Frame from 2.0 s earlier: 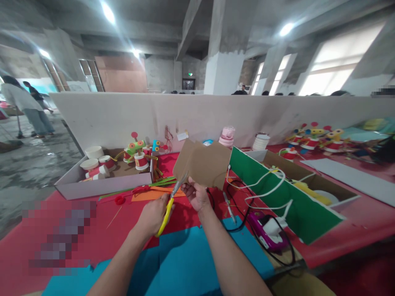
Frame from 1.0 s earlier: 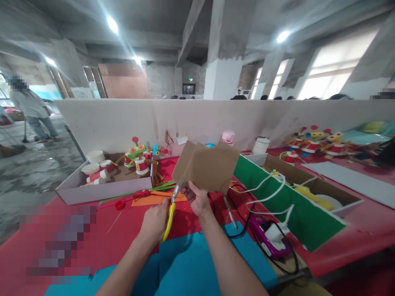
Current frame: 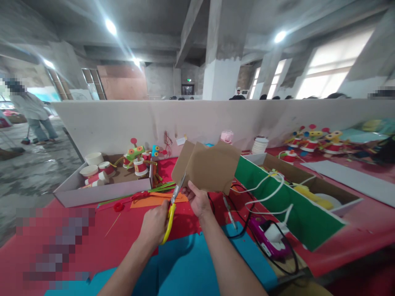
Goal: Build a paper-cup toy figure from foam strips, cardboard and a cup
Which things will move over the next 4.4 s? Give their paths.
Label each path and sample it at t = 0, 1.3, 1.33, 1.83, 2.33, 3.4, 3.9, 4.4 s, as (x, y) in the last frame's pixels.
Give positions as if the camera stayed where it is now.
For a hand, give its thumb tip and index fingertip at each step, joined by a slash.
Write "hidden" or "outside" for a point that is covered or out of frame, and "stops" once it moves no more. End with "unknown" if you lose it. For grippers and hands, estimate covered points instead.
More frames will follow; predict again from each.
yellow-handled scissors: (172, 206) (173, 205) (173, 205) (168, 204) (167, 204) stops
large brown cardboard sheet: (212, 168) (212, 169) (212, 169) (206, 170) (205, 171) (205, 173) (208, 172) hidden
narrow brown cardboard strip: (182, 162) (183, 164) (183, 164) (174, 167) (172, 168) (173, 169) (172, 168) hidden
left hand: (166, 215)/(168, 209) (167, 213)/(167, 211) (167, 213)/(167, 211) (165, 212)/(163, 207) (162, 213)/(162, 208) stops
right hand: (189, 182)/(188, 181) (203, 177)/(201, 174) (203, 177)/(202, 174) (192, 182)/(195, 178) (191, 183)/(193, 178) stops

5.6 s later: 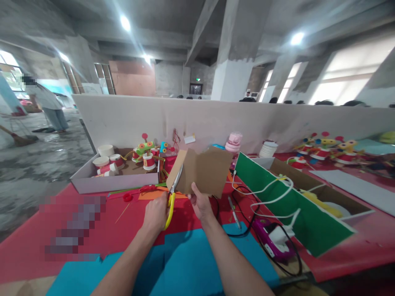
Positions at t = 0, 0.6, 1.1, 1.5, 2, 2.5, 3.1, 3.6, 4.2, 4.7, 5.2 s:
yellow-handled scissors: (172, 196) (172, 195) (171, 196) (168, 196) (165, 191) (173, 189) (172, 189) (171, 191) (166, 191) stops
large brown cardboard sheet: (206, 172) (205, 173) (203, 173) (201, 174) (199, 175) (201, 176) (201, 177) (200, 176) (200, 175) (197, 176) hidden
narrow brown cardboard strip: (176, 169) (176, 170) (174, 171) (172, 172) (169, 174) (171, 172) (172, 172) (171, 173) (168, 174) (166, 176) hidden
left hand: (165, 205)/(166, 200) (168, 202)/(167, 201) (168, 203)/(167, 200) (168, 202)/(166, 200) (173, 195)/(168, 198) stops

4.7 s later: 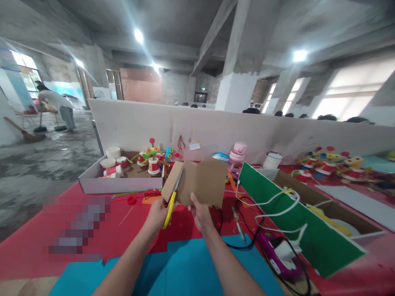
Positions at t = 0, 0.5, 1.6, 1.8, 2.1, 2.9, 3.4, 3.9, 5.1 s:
yellow-handled scissors: (172, 197) (169, 197) (169, 195) (171, 198) (159, 214) (148, 224) stops
large brown cardboard sheet: (202, 183) hidden (202, 182) (203, 180) (206, 177) (192, 186) (217, 182) (206, 176) hidden
narrow brown cardboard strip: (172, 181) hidden (171, 181) (169, 181) (173, 175) (166, 216) (154, 209) (161, 218) (171, 228)
left hand: (181, 203)/(173, 204) (180, 202)/(172, 200) (178, 203)/(170, 207) (171, 207)/(166, 204) (161, 220)/(155, 218) (169, 186)/(169, 186) (155, 185)/(154, 185) (161, 191)/(162, 191) (172, 198)/(170, 203)

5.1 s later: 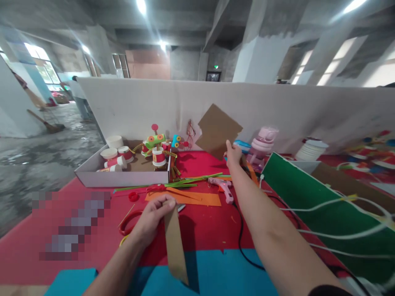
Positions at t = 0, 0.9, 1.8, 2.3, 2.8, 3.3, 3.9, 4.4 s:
large brown cardboard sheet: hidden (193, 276) (192, 256) (189, 251) (189, 267) (193, 262) (186, 239) (183, 244)
narrow brown cardboard strip: (175, 243) hidden hidden hidden (184, 233) (199, 211) (197, 208) (204, 193)
left hand: (176, 202)/(174, 207) (135, 229)/(140, 223) (124, 226)/(126, 215) (136, 224)/(145, 206) (165, 203)/(164, 184) outside/(179, 274) outside/(170, 264) (116, 172)/(114, 169)

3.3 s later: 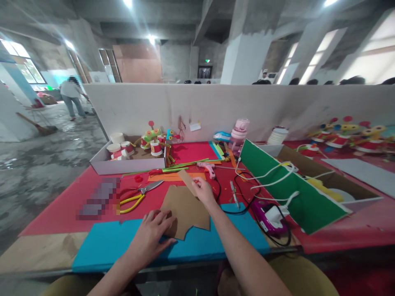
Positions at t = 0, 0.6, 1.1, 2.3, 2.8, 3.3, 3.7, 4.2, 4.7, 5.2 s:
large brown cardboard sheet: (185, 210) (180, 203) (179, 208) stops
narrow brown cardboard strip: (188, 182) (185, 180) (190, 165) hidden hidden (200, 166) stops
red and white paper cup: (124, 154) (124, 154) (123, 154) (181, 170) (180, 174) (179, 174) (180, 175) (177, 172) (185, 178) (181, 181)
left hand: (173, 236)/(176, 217) (173, 231)/(169, 214) (125, 159)/(123, 158) (181, 171)/(178, 162) (181, 178)/(182, 166) (184, 178)/(181, 167) (183, 180)/(182, 166) (187, 178)/(179, 165) (184, 175)/(183, 169) (178, 170)/(176, 173)
right hand: (193, 181)/(192, 181) (194, 176)/(189, 177) (188, 175)/(185, 168) (185, 173)/(187, 164) (189, 169)/(187, 170) (199, 167)/(197, 173) (189, 170)/(191, 178) (198, 165)/(194, 170) (188, 170)/(183, 168) (184, 172)/(180, 171)

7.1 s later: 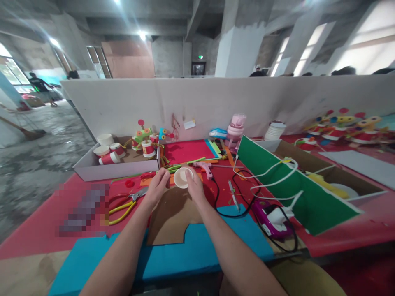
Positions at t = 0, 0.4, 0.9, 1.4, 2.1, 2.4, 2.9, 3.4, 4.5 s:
red and white paper cup: (183, 178) (178, 180) (179, 182) (176, 181) (180, 180) (175, 177) (176, 179) (179, 181) (174, 181)
left hand: (171, 174)/(170, 180) (172, 174)/(168, 182) (173, 176)/(170, 182) (178, 189)/(179, 169) (182, 188)/(179, 172) (181, 184)/(174, 173) (182, 185)/(176, 176) (184, 182)/(180, 178) (180, 181)/(179, 176)
right hand: (186, 170)/(182, 168) (183, 172)/(179, 170) (181, 174)/(177, 172) (182, 171)/(178, 173) (191, 167)/(188, 175) (183, 172)/(182, 177) stops

